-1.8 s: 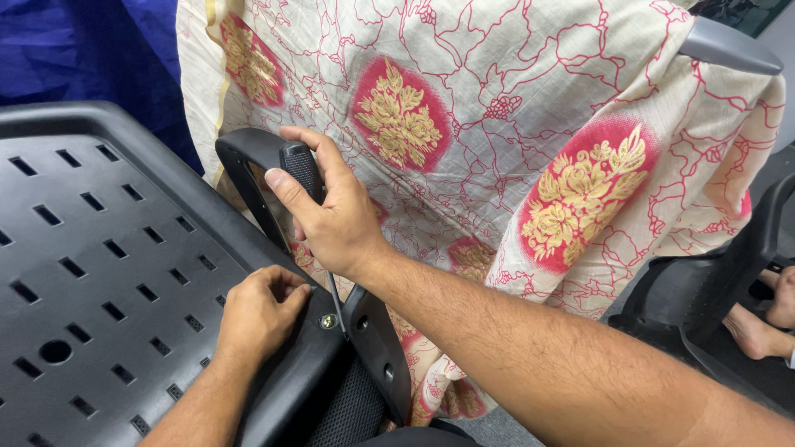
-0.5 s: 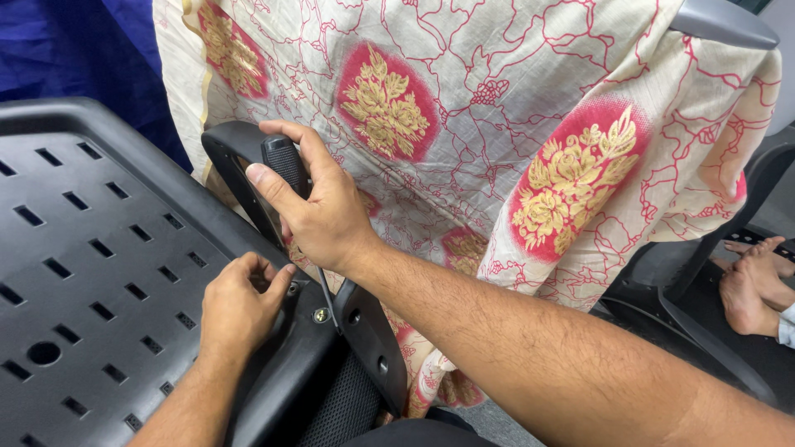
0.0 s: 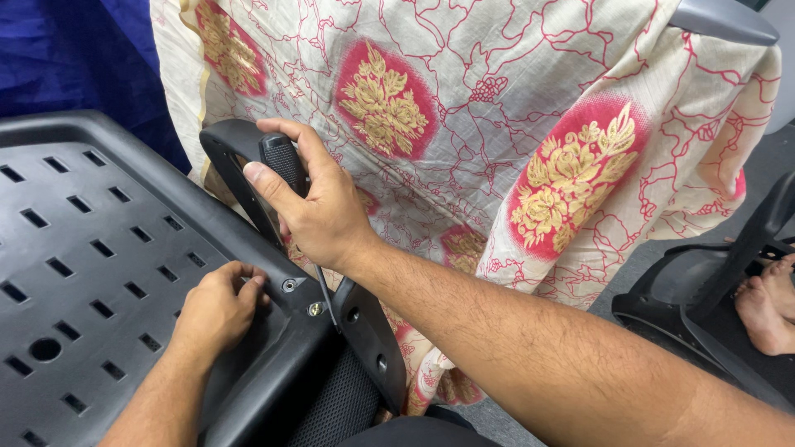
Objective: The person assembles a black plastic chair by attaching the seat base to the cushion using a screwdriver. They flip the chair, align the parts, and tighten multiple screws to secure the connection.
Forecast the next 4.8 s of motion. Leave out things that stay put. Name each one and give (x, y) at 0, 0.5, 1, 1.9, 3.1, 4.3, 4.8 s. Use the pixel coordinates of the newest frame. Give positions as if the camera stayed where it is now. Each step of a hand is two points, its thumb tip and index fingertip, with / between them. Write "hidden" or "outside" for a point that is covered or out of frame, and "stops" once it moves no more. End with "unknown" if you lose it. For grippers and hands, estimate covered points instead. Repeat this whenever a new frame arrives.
black-handled screwdriver: (288, 174) (285, 178) (282, 177) (263, 202) (292, 224) (284, 235) (282, 236)
left hand: (263, 280)/(261, 283) (322, 311)/(314, 319) (307, 315)/(306, 312) (307, 311)/(311, 308) stops
right hand: (250, 171)/(259, 129) (245, 174)/(255, 130) (247, 175)/(254, 131) (229, 226)/(239, 164) (263, 243)/(275, 173) (254, 258)/(264, 185) (254, 261)/(265, 188)

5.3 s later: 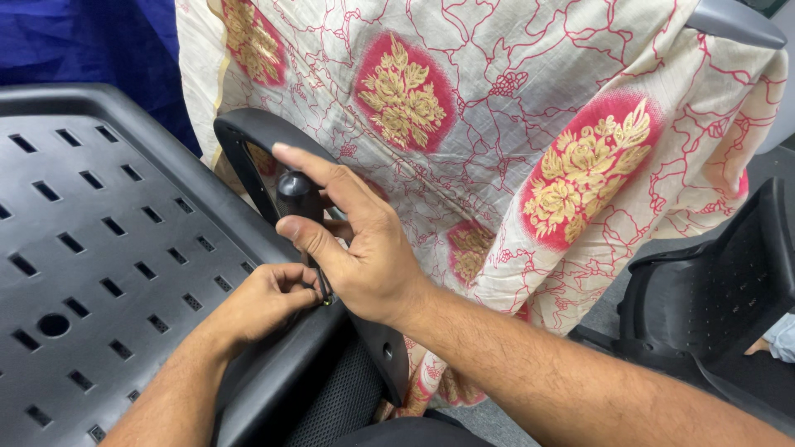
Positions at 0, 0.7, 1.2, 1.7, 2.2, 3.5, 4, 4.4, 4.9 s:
black-handled screwdriver: (303, 210) (287, 213) (292, 222) (310, 211) (298, 203) (301, 209) (303, 207) (309, 204) (302, 213)
right hand: (287, 229)/(287, 158) (276, 237)/(275, 159) (272, 244)/(275, 168) (290, 235)/(285, 162) (279, 225)/(284, 151) (285, 229)/(280, 169) (285, 225)/(286, 165) (292, 221)/(282, 160) (284, 227)/(275, 169)

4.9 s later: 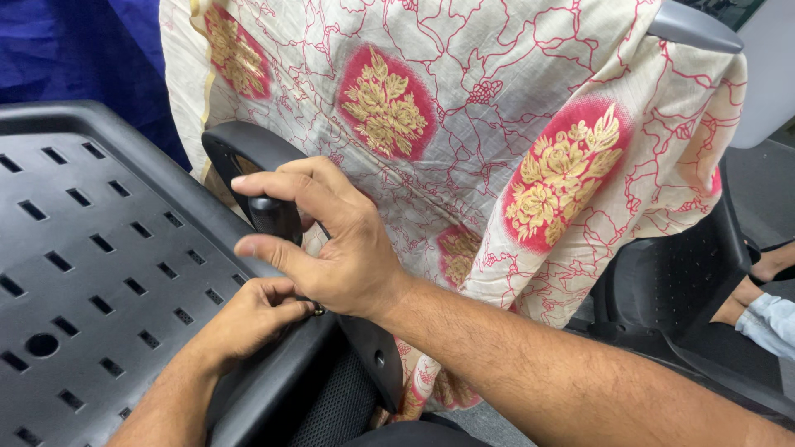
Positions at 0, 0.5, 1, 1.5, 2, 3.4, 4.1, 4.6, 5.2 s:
black-handled screwdriver: (281, 227) (271, 220) (271, 225) (293, 208) (280, 217) (280, 209) (293, 216) (282, 216) (272, 217)
right hand: (263, 242)/(251, 185) (261, 242)/(247, 184) (251, 244)/(250, 185) (277, 228)/(265, 169) (259, 235)/(255, 168) (277, 227)/(257, 168) (272, 234)/(269, 170) (273, 240)/(258, 181) (273, 239)/(251, 178)

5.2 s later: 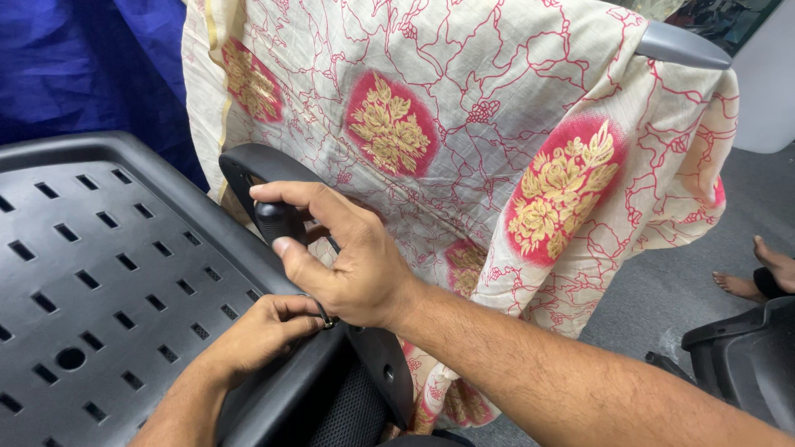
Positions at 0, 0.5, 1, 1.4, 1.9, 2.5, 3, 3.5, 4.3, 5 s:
black-handled screwdriver: (283, 231) (286, 242) (296, 226) (295, 227) (287, 221) (303, 203) (292, 208) (283, 226) stops
right hand: (285, 252)/(264, 195) (271, 269)/(261, 204) (275, 248)/(263, 192) (283, 242)/(268, 194) (287, 242)/(266, 184) (282, 217)/(299, 135) (275, 224)/(272, 168) (262, 242)/(254, 183) stops

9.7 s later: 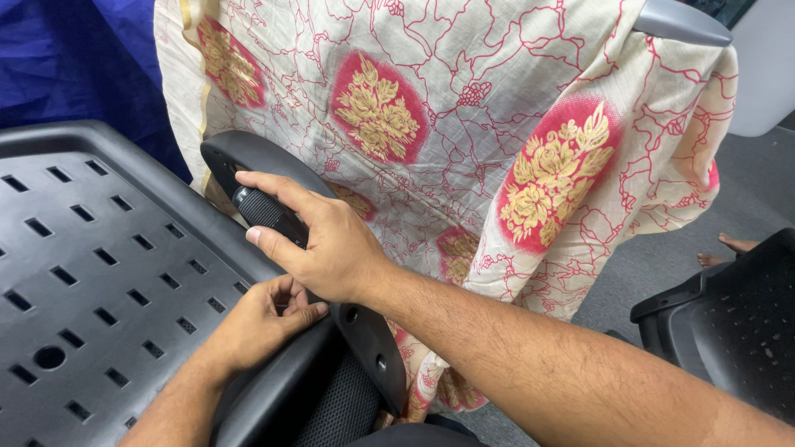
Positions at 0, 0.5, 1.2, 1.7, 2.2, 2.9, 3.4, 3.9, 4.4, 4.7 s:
left hand: (323, 311)/(314, 312) (321, 310)/(323, 305) (316, 317)/(323, 310) (322, 311)/(330, 306) (311, 296)/(320, 297) (266, 274)/(274, 292) (279, 287)/(290, 296) (282, 285)/(297, 295) (288, 287)/(300, 297) (288, 289)/(301, 296)

